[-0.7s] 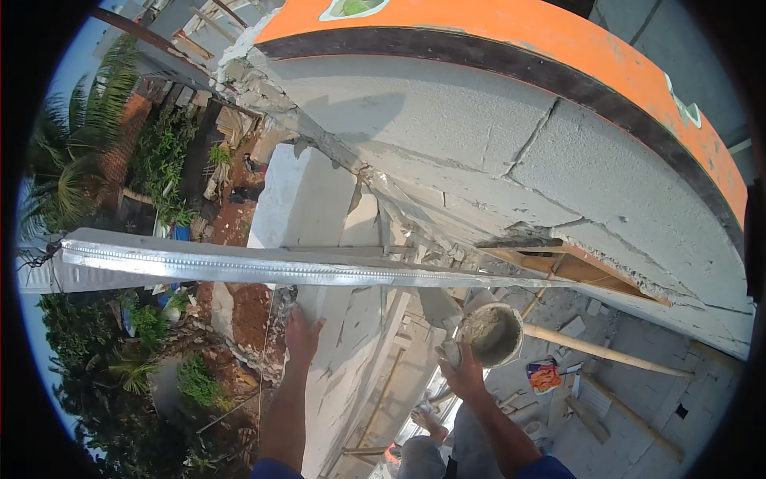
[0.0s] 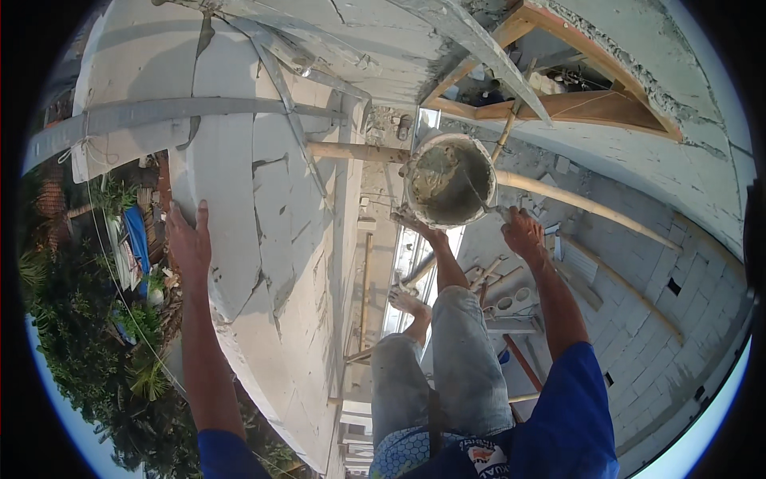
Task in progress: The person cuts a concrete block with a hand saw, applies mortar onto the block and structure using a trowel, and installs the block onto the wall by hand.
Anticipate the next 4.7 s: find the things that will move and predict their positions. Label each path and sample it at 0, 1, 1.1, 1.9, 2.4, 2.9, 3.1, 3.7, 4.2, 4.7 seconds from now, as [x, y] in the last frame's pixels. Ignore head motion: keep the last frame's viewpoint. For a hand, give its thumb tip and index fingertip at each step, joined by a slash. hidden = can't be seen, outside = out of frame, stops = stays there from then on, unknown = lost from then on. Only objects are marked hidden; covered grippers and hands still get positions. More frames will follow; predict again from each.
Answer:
metal masonry trowel: [474, 193] [453, 188] [451, 191] [456, 210] [448, 205] [243, 30] [216, 19] [217, 6] [205, 3] [196, 11]
left hand: [202, 202]/[174, 200] [200, 202]/[169, 200] [200, 202]/[169, 200] [198, 207]/[168, 205] [205, 206]/[171, 203] [212, 206]/[174, 203] [212, 207]/[174, 205] [205, 198]/[170, 199] [201, 191]/[175, 197] [201, 184]/[179, 191]
right hand: [509, 224]/[511, 211] [484, 178]/[484, 179] [482, 181]/[481, 179] [486, 214]/[482, 196] [466, 219]/[464, 203] [280, 68]/[284, 38] [249, 53]/[250, 21] [255, 39]/[261, 5] [256, 49]/[254, 15] [263, 72]/[257, 37]

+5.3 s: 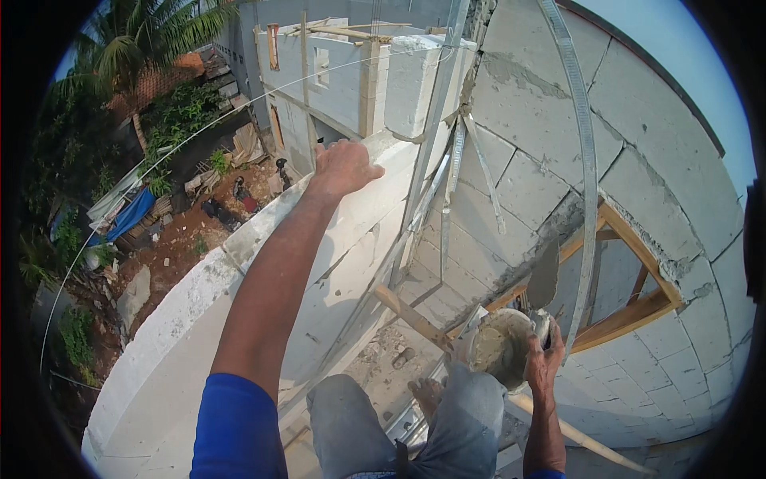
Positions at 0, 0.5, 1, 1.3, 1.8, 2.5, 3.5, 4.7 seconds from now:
metal masonry trowel: [542, 291] [532, 308] [526, 301] [531, 302] [526, 299] [538, 330] [509, 356] [503, 365]
left hand: [381, 172]/[353, 147] [420, 126]/[387, 101] [421, 119]/[392, 105] [421, 119]/[391, 105] [423, 119]/[391, 104] [425, 122]/[390, 103] [397, 161]/[364, 137] [374, 187]/[349, 166]
right hand: [532, 331]/[543, 313] [525, 349]/[538, 333] [518, 342]/[530, 327] [520, 342]/[532, 328] [516, 338]/[528, 324] [532, 369]/[545, 353] [529, 381]/[537, 368] [519, 400]/[528, 389]

